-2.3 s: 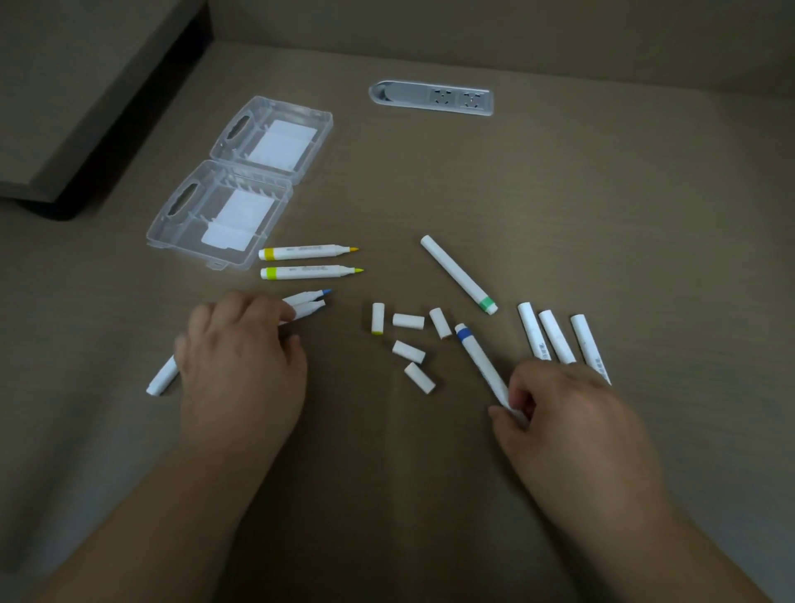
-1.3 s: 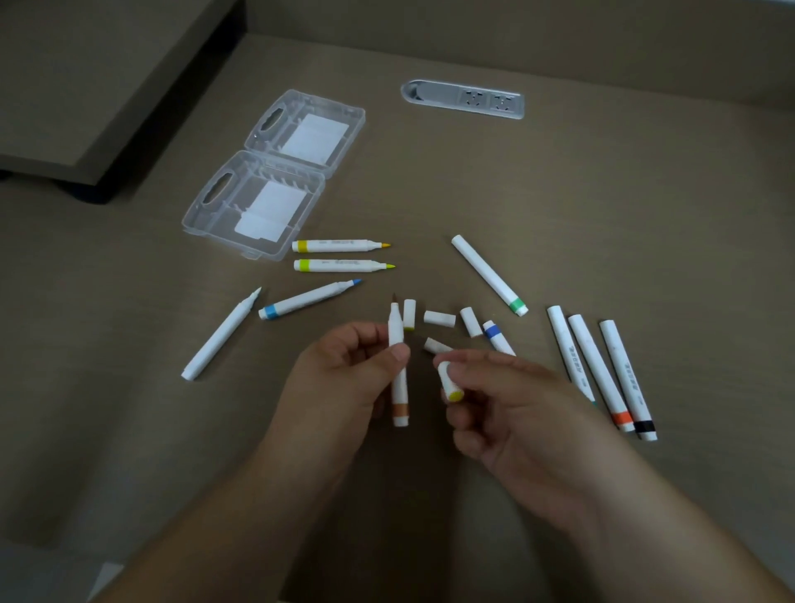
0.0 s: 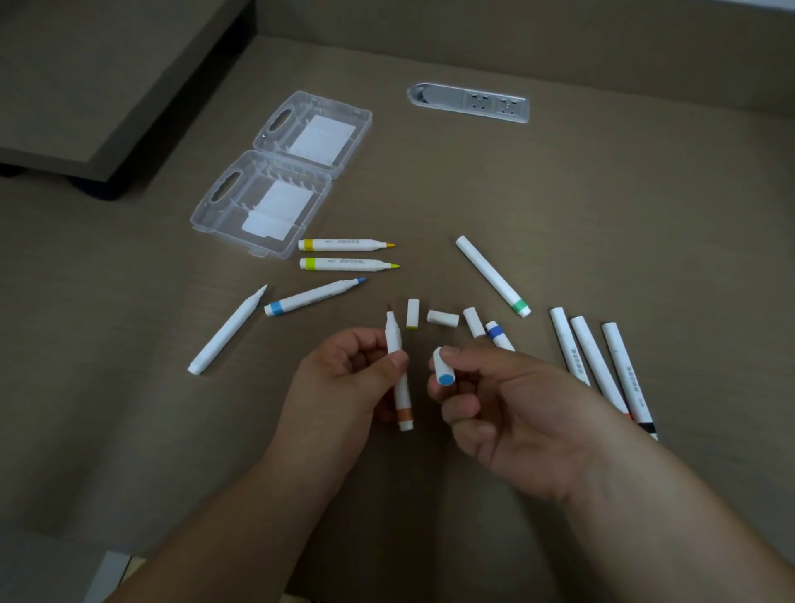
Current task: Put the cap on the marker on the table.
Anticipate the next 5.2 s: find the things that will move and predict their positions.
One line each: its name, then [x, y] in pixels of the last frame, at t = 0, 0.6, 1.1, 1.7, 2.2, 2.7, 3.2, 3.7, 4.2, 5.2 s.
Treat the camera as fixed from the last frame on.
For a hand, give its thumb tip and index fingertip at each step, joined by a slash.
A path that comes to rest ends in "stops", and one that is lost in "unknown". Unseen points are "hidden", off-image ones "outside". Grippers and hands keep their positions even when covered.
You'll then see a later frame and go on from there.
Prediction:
white marker with brown band: [399, 369] [400, 373] [401, 371] [405, 391] [410, 399] [420, 389] [427, 384] [384, 406] [392, 408] [392, 408]
white marker with light blue band: [316, 296] [316, 296] [316, 296] [316, 296] [316, 296] [316, 296] [316, 296] [321, 295] [358, 287] [351, 303]
white cap with brown end: [473, 322] [472, 322] [469, 331] [468, 364] [464, 348] [452, 367] [455, 369] [442, 401] [429, 433] [429, 433]
left hand: [399, 352]/[403, 342] [402, 354]/[403, 344] [402, 356]/[404, 345] [412, 378]/[420, 360] [420, 400]/[429, 374] [420, 396]/[437, 380] [423, 392]/[433, 371] [309, 303]/[310, 284] [350, 302]/[357, 299] [347, 310]/[348, 302]
right hand: [432, 360]/[433, 364] [462, 320]/[462, 326] [465, 313]/[462, 314] [462, 349]/[458, 332] [457, 352]/[456, 344] [437, 368]/[427, 357] [445, 369]/[438, 360] [402, 445]/[425, 451] [448, 317]/[443, 300] [452, 333]/[441, 327]

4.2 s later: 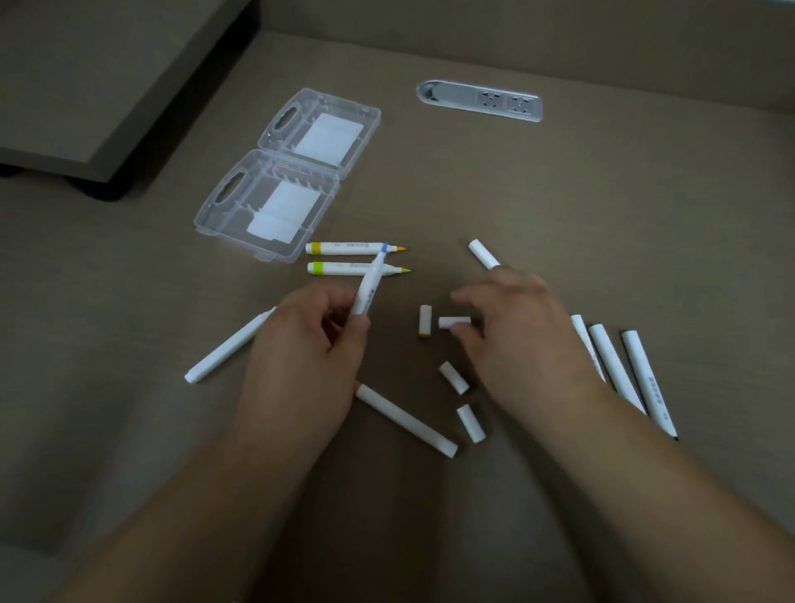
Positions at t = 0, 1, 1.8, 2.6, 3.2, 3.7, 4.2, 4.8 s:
white marker with light blue band: [366, 292] [355, 309] [346, 317] [349, 319] [352, 320] [427, 309] [425, 318] [413, 319]
white cap with yellow end: [471, 423] [471, 423] [471, 423] [471, 423] [474, 412] [478, 375] [490, 420] [490, 420]
plain white cap: [455, 323] [461, 336] hidden [472, 347] [472, 347] [472, 347] [472, 347] [458, 339]
white cap with lime end: [425, 321] [425, 321] [379, 340] [487, 364] [498, 369] stops
left hand: [362, 310]/[369, 307] [358, 318]/[359, 310] [349, 331]/[349, 321] [349, 329]/[351, 322] [353, 330]/[357, 324] [433, 331]/[436, 320] [424, 337]/[431, 323] [413, 338]/[419, 324]
right hand: [462, 325]/[456, 307] [467, 342]/[455, 336] [388, 346]/[382, 341] [490, 371]/[488, 370] [466, 421]/[471, 408] [465, 368]/[468, 375] [468, 413]/[472, 393] [441, 331]/[444, 327]

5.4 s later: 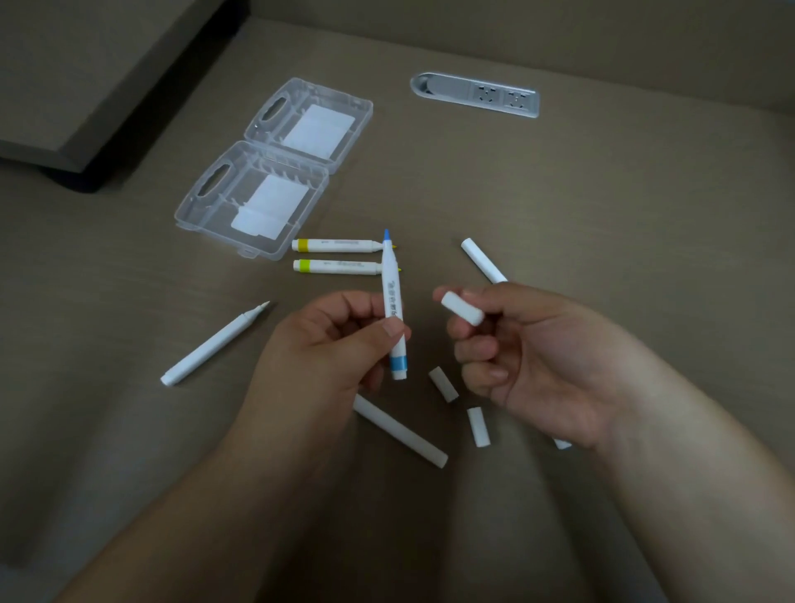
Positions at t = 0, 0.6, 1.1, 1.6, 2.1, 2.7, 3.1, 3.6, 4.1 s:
white marker with light blue band: [393, 305] [394, 305] [390, 311] [404, 329] [413, 362] [423, 334] [389, 367] [397, 371] [397, 371]
plain white marker: [215, 344] [215, 344] [215, 344] [215, 344] [215, 344] [215, 344] [224, 325] [346, 296] [389, 306]
white cap with light blue end: [443, 384] [443, 384] [432, 354] [476, 334] [478, 343] [465, 340] [426, 395] stops
plain white cap: [462, 308] [452, 326] [453, 326] [453, 327] [453, 327] [453, 327] [453, 327] [453, 328] [440, 335]
left hand: [394, 324]/[403, 312] [396, 321]/[409, 312] [392, 331]/[398, 319] [398, 351]/[408, 337] [406, 379]/[428, 369] [300, 331]/[284, 295] [219, 339]/[229, 324] [350, 303]/[353, 295] [390, 292]/[398, 294]
right hand: [456, 303]/[440, 303] [435, 319]/[443, 314] [424, 338]/[427, 339] [467, 326]/[478, 316] [465, 338]/[455, 332] [453, 344]/[447, 330] [404, 402]/[421, 401] [452, 338]/[457, 324] [429, 335]/[431, 336]

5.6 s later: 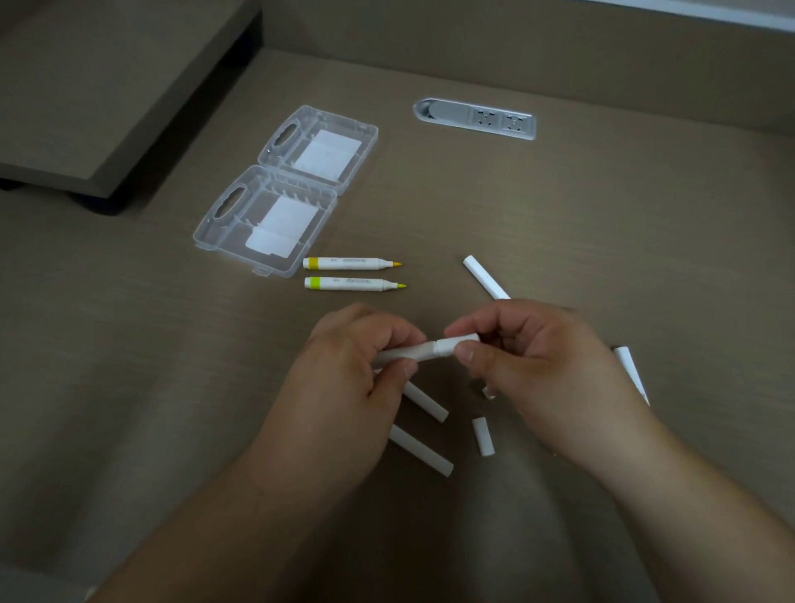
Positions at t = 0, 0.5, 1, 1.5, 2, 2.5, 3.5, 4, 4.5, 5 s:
plain white marker: [404, 354] [447, 316] [430, 335] [460, 336] stops
white marker with lime band: [355, 283] [355, 283] [364, 293] [387, 290] [418, 300] [430, 306] [420, 350] [444, 369] [440, 371] [452, 378]
white marker with yellow band: [353, 264] [353, 264] [353, 264] [353, 264] [353, 264] [353, 264] [353, 264] [353, 264] [379, 270] [435, 335]
plain white cap: [457, 344] [491, 324] [465, 341] stops
white cap with lime end: [489, 392] [489, 392] [489, 392] [500, 379] [493, 335] [478, 339] [477, 341] [490, 370] [486, 380] [477, 381]
left hand: [413, 359]/[435, 355] [357, 306]/[349, 269] [353, 295]/[358, 283] [392, 299]/[392, 289] [427, 303]/[426, 299] [445, 309]/[440, 306] [422, 356]/[441, 344] [434, 349]/[440, 340] [359, 269]/[369, 264] [438, 309]/[441, 307]
right hand: [452, 343]/[442, 332] [488, 327]/[484, 315] [480, 349]/[469, 334] [506, 393]/[482, 381] [480, 348]/[478, 333] [468, 343]/[460, 335] [467, 340]/[455, 326] [480, 377]/[470, 368] [487, 396]/[477, 384] [457, 415]/[461, 399]

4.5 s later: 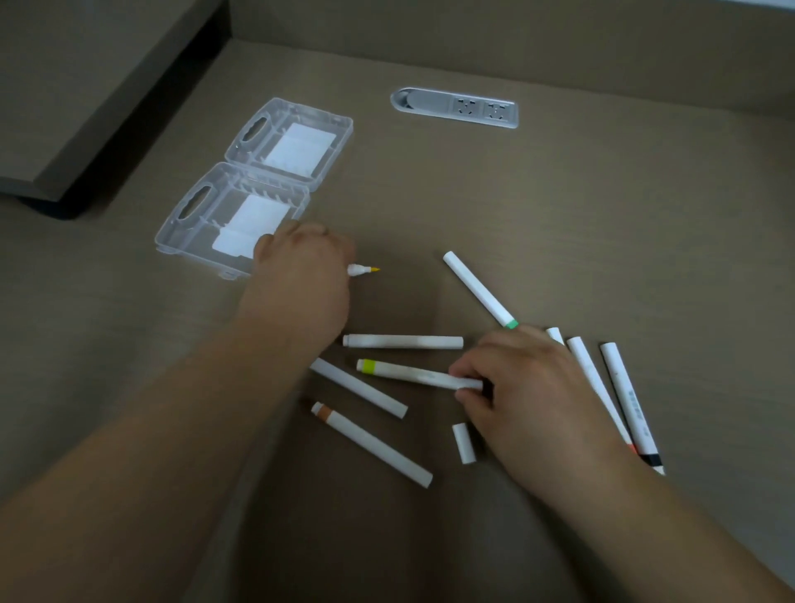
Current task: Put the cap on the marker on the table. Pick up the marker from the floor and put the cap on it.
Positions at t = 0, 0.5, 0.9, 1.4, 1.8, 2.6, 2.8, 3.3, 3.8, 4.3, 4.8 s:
white marker with yellow band: [354, 270] [409, 339] [409, 362] [413, 362] [417, 379] [452, 378] [456, 363] [436, 371] [436, 371] [436, 371] hidden
white cap with yellow end: [463, 443] [453, 435] [469, 376] [481, 374] [477, 366] [504, 385] [501, 367] [473, 374] [473, 374] [473, 374] hidden
left hand: [332, 269]/[343, 263] [410, 311]/[413, 308] [402, 334]/[413, 340] [417, 360]/[428, 344] [419, 384]/[439, 374] [425, 386]/[427, 363] [389, 371]/[392, 342] [412, 392]/[406, 326] [460, 442]/[448, 345] outside/[676, 505] unknown
right hand: [467, 400]/[456, 388] [432, 423]/[437, 406] [465, 371]/[459, 373] [472, 374]/[470, 366] [457, 370]/[454, 363] [487, 394]/[485, 392] [490, 371]/[484, 365] [479, 378]/[479, 350] [502, 466]/[532, 384] outside/[765, 592] outside

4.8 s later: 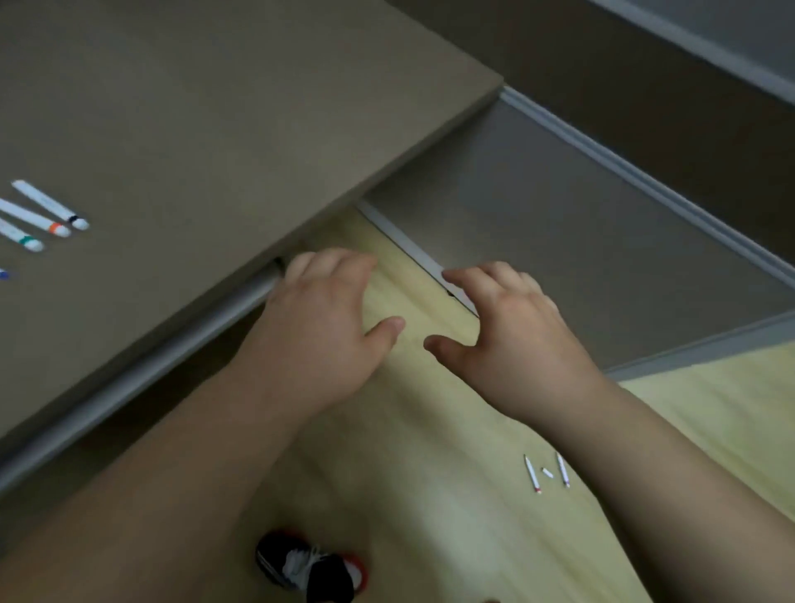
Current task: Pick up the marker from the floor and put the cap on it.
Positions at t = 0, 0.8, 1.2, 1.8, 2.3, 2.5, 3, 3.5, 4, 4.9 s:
white marker with red band: [532, 474] [532, 474] [532, 474] [532, 474] [532, 474] [534, 477] [515, 490] [516, 448] [527, 447] [550, 444]
left hand: [404, 314]/[377, 254] [680, 490]/[661, 424] [654, 502]/[645, 446] [606, 498]/[597, 464] [555, 478]/[551, 465] [546, 485]/[545, 469] [531, 475]/[530, 469] [519, 468]/[526, 462] [525, 466]/[532, 464] [560, 446]/[568, 442]
right hand: [425, 335]/[442, 268] [712, 533]/[733, 485] [696, 541]/[724, 506] [637, 518]/[654, 492] [585, 482]/[594, 467] [573, 472]/[578, 457] [570, 458]/[570, 458] [579, 464]/[573, 463] [581, 478]/[575, 474] [578, 474]/[575, 466]

